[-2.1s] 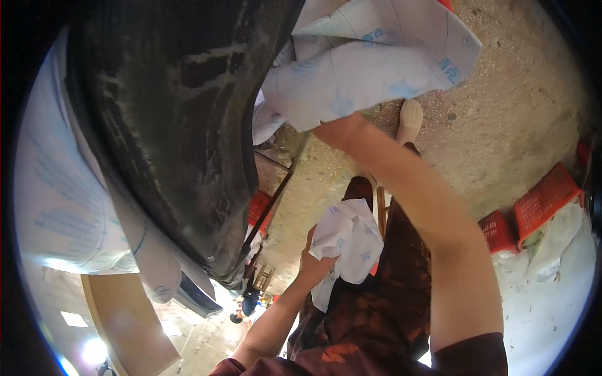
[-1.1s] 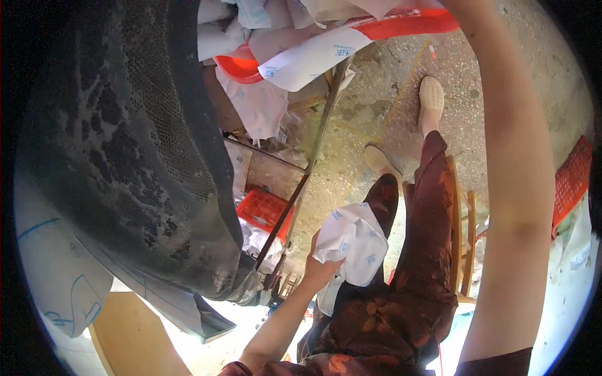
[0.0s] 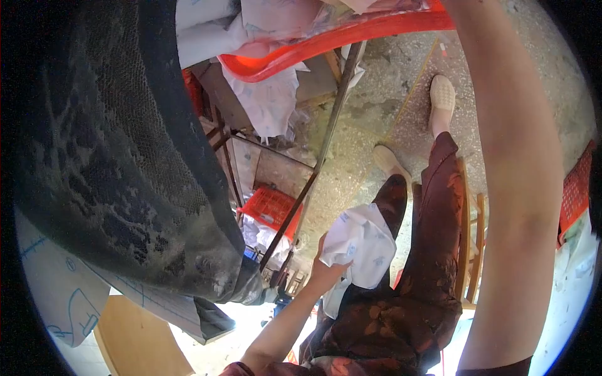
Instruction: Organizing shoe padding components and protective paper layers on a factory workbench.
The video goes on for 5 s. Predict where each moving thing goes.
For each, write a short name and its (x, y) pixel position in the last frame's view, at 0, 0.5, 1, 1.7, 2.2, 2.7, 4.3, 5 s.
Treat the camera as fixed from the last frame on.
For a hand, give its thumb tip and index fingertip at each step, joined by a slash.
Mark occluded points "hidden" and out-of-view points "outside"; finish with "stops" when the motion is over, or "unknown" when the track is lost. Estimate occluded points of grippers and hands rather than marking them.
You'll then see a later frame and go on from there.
crumpled white paper with blue logos: (359, 248) (363, 232) (360, 237) (361, 231) (364, 207) (388, 168) (413, 154) (405, 218)
white paper sheet with blue text: hidden hidden hidden hidden hidden hidden (338, 139) (360, 179)
large white backing sheet with blue logos: (285, 28) (308, 25) outside hidden hidden hidden hidden hidden
left hand: (351, 265)/(335, 236) (349, 255)/(339, 243) (349, 263)/(335, 242) (345, 239)/(340, 228) (359, 217)/(352, 201) (385, 182)/(377, 152) (363, 162)/(370, 157) (419, 208)/(387, 162)
right hand: outside outside outside outside (412, 178)/(400, 166) (384, 182)/(392, 154) (408, 161)/(423, 146) (408, 222)/(424, 192)

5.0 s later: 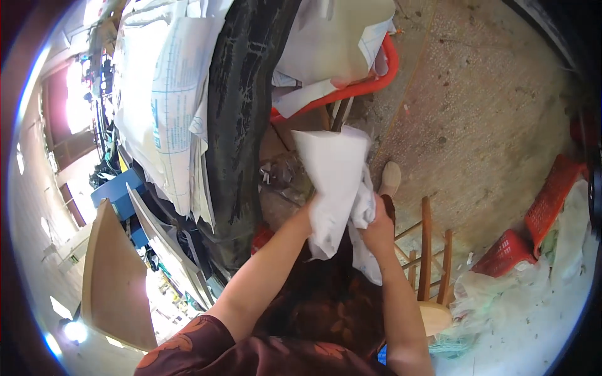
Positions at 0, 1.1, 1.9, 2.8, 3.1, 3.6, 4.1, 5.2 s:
white paper sheet with blue text: (332, 179) (374, 229) (335, 195) (308, 196) (309, 184) (296, 188) (278, 206) (244, 220)
left hand: (368, 194)/(352, 174) (368, 236)/(351, 190) (336, 223)/(307, 179) (307, 221)/(308, 199) (312, 210)/(293, 185) (304, 233)/(305, 207) (292, 261)/(299, 217) (274, 268)/(280, 233)
right hand: (365, 214)/(378, 194) (390, 221)/(380, 205) (342, 210)/(353, 187) (302, 216)/(325, 192) (289, 217)/(336, 195) (279, 215)/(341, 184) (263, 245)/(294, 197) (254, 291)/(275, 230)

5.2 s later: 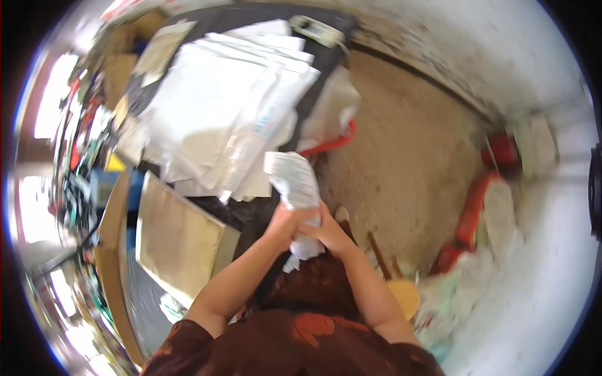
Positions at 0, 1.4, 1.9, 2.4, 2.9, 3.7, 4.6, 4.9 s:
white paper sheet with blue text: (295, 186) hidden hidden hidden hidden hidden (331, 134) (353, 128)
red plastic basket of paper scraps: (329, 133) (329, 133) (329, 133) (329, 133) (329, 133) (329, 133) (329, 133) (312, 119)
left hand: (313, 213)/(311, 198) (346, 336)/(341, 331) (366, 323)/(365, 323) (368, 319)/(366, 320) (374, 326)/(370, 325) (294, 330)/(296, 326) (324, 113)/(306, 112) (283, 136)/(276, 141)
right hand: (301, 229)/(306, 199) (329, 136)/(323, 123) (237, 195)/(233, 188) (218, 220)/(212, 216) (206, 242)/(198, 239) (302, 144)/(296, 139) (337, 154)/(342, 143) (353, 135)/(361, 136)

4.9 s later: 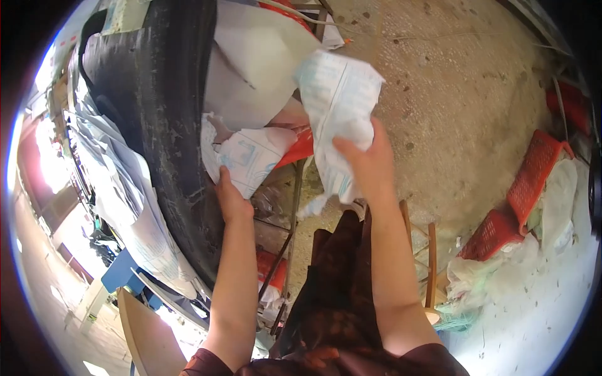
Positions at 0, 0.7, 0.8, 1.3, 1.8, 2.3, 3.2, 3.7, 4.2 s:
white paper sheet with blue text: (339, 111) (239, 132) (268, 117) (275, 87) (275, 59) (308, 129) (342, 167) stops
red plastic basket of paper scraps: (268, 94) (280, 87) (285, 84) (300, 95) (299, 100) (279, 80) stops
left hand: (224, 164)/(224, 162) (227, 177)/(230, 171) (228, 171)/(235, 166) (243, 187)/(239, 189) (246, 194)/(243, 195) (265, 109)/(267, 88) (273, 92)/(272, 87) (287, 83)/(286, 75) (274, 98)/(272, 92)
right hand: (338, 140)/(361, 120) (255, 164)/(250, 138) (276, 163)/(284, 130) (276, 84)/(276, 85) (278, 106)/(295, 72) (316, 166)/(335, 130) (348, 199)/(362, 175) (348, 195)/(362, 171) (350, 197)/(366, 168)

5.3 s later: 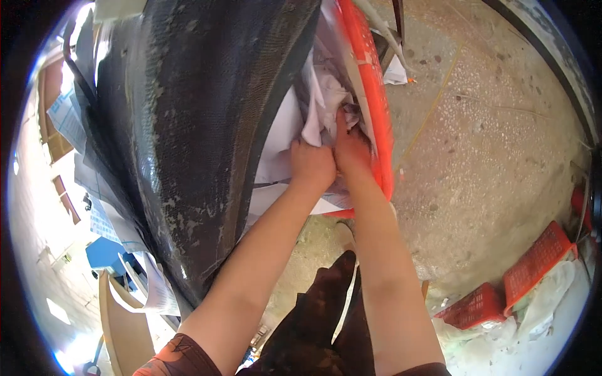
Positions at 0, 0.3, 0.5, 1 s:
left hand: (325, 147)/(321, 138) (363, 176)/(365, 159) (387, 323)/(404, 311) (282, 340)/(283, 330)
right hand: (337, 126)/(359, 111) (359, 164)/(363, 148) (342, 248)/(339, 245) (282, 184)/(275, 175)

